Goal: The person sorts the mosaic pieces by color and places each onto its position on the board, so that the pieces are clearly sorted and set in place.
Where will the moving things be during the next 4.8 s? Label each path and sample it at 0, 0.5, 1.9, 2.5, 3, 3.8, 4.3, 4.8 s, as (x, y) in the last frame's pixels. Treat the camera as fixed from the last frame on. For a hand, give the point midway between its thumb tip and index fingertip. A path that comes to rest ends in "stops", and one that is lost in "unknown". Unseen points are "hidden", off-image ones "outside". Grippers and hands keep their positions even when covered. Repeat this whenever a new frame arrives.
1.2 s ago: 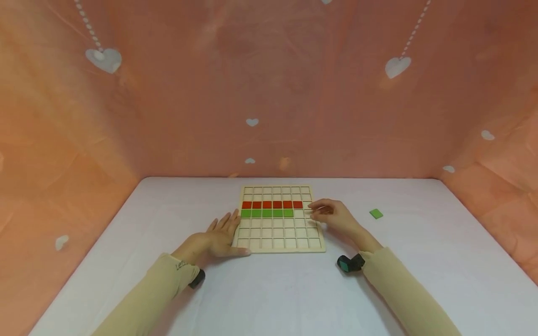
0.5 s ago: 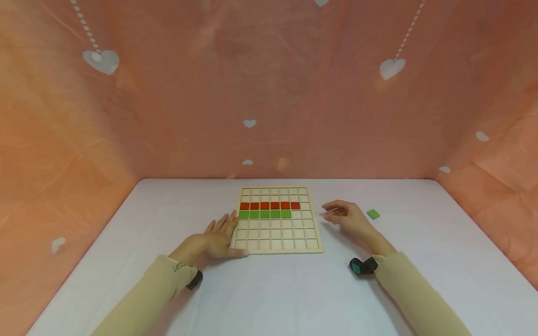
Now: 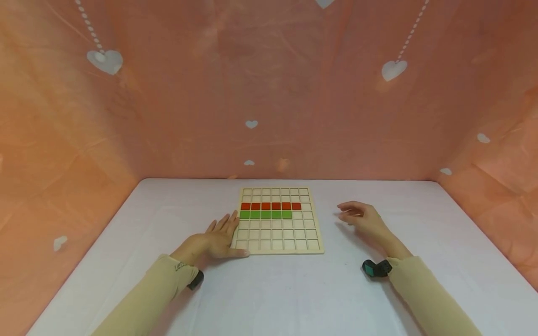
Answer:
green square mosaic tile: hidden hidden (371, 216) (367, 216) (363, 218) (355, 216) (341, 212) (330, 212)
right hand: (336, 212) (347, 210) (360, 216) (365, 217) (360, 219) (353, 216) (338, 213) (328, 213)

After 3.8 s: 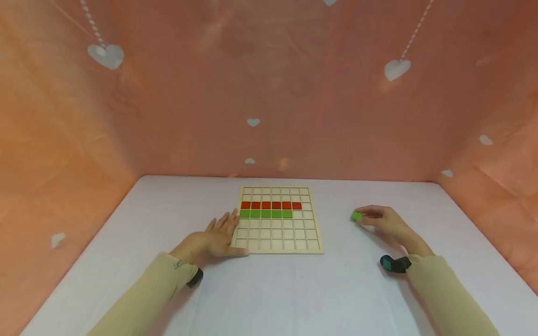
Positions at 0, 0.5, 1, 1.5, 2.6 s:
green square mosaic tile: (356, 216) (342, 212) (331, 211) (320, 211) (301, 213)
right hand: (354, 216) (339, 213) (329, 213) (317, 212) (298, 214)

